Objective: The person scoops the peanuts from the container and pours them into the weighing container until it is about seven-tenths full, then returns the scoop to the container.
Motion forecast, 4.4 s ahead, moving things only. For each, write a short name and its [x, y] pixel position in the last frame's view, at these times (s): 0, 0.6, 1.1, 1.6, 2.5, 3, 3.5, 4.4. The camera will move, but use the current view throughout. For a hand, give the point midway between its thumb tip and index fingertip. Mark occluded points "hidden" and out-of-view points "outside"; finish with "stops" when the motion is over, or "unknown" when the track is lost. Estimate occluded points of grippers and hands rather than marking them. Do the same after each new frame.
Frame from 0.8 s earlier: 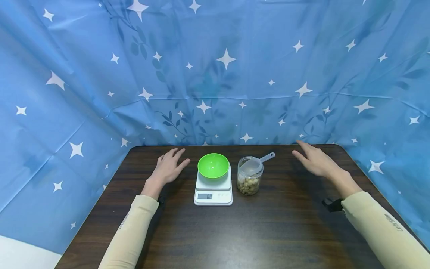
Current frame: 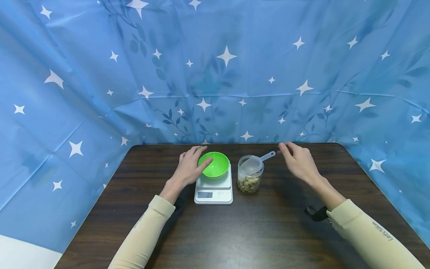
translucent plastic scoop: [255, 163] [255, 163] [254, 163] [255, 163] [256, 156] [256, 153] [251, 156] [251, 158]
left hand: [213, 153] [236, 160] [250, 166] stops
right hand: [283, 147] [273, 150] [271, 151] [270, 152] [269, 142] [263, 143] [253, 147] [254, 144]

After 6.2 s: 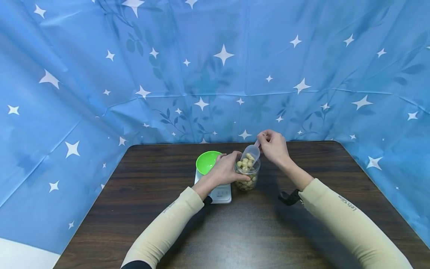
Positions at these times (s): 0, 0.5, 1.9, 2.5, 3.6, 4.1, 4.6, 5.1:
translucent plastic scoop: [251, 154] [250, 155] [252, 153] [256, 150] [254, 143] [241, 141] [231, 145] [226, 144]
scoopful of peanuts: [247, 161] [246, 162] [246, 159] [250, 156] [247, 147] [234, 146] [225, 152] [213, 164]
left hand: [250, 166] [249, 166] [250, 166] [250, 166] [231, 158] [217, 161] [212, 164] [213, 164]
right hand: [262, 137] [261, 138] [267, 137] [276, 136] [273, 130] [259, 127] [248, 130] [240, 127]

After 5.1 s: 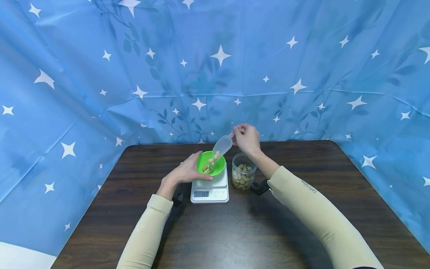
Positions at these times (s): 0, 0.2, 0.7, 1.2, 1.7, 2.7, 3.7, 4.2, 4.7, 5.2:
translucent plastic scoop: [224, 144] [224, 144] [230, 142] [237, 141] [243, 142] [248, 151] [243, 159] stops
left hand: [210, 164] [211, 165] [210, 164] [211, 163] [221, 160] [244, 164] stops
right hand: [237, 128] [238, 126] [244, 123] [250, 121] [256, 121] [254, 133] [242, 150] [244, 150] [251, 143] [250, 142]

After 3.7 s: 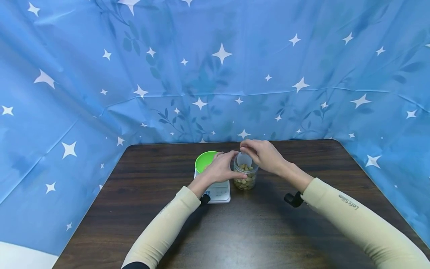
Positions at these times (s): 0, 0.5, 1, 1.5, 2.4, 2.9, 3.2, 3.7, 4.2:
translucent plastic scoop: [245, 159] [245, 160] [247, 159] [245, 159] [247, 158] [248, 157] [250, 154] [249, 157] [252, 154]
right hand: [244, 150] [246, 149] [253, 142] [252, 141] [256, 139] [258, 137] [259, 135] [259, 139] [265, 136]

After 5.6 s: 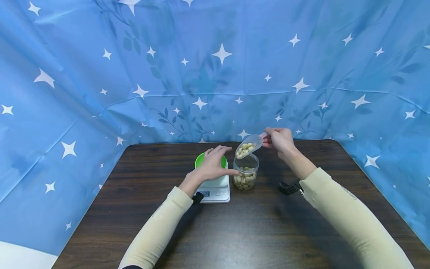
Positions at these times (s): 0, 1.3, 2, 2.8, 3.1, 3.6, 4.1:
translucent plastic scoop: [251, 144] [229, 145] [224, 144] [236, 141] [242, 140] [247, 144] [247, 152]
scoopful of peanuts: [245, 149] [222, 152] [213, 168] [213, 168] [213, 168] hidden hidden
left hand: [239, 160] [212, 164] [213, 165] [215, 161] [223, 159] [237, 161] [245, 163]
right hand: [269, 130] [244, 128] [237, 123] [249, 120] [255, 118] [258, 122] [252, 131]

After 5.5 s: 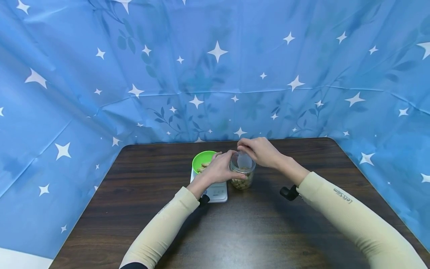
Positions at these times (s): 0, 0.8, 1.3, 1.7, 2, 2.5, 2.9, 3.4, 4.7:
translucent plastic scoop: [244, 160] [242, 159] [243, 156] [243, 153] [244, 153] [246, 151] [244, 154] [247, 151] [248, 140]
scoopful of peanuts: hidden [241, 166] [240, 164] [240, 162] [240, 162] [241, 161] [240, 162] [241, 159] [241, 146]
left hand: [245, 164] [244, 165] [244, 164] [245, 164] [244, 165] [244, 164] [244, 165] [244, 164] [236, 159]
right hand: [242, 150] [245, 140] [249, 137] [250, 132] [251, 133] [257, 132] [254, 135] [261, 133] [265, 125]

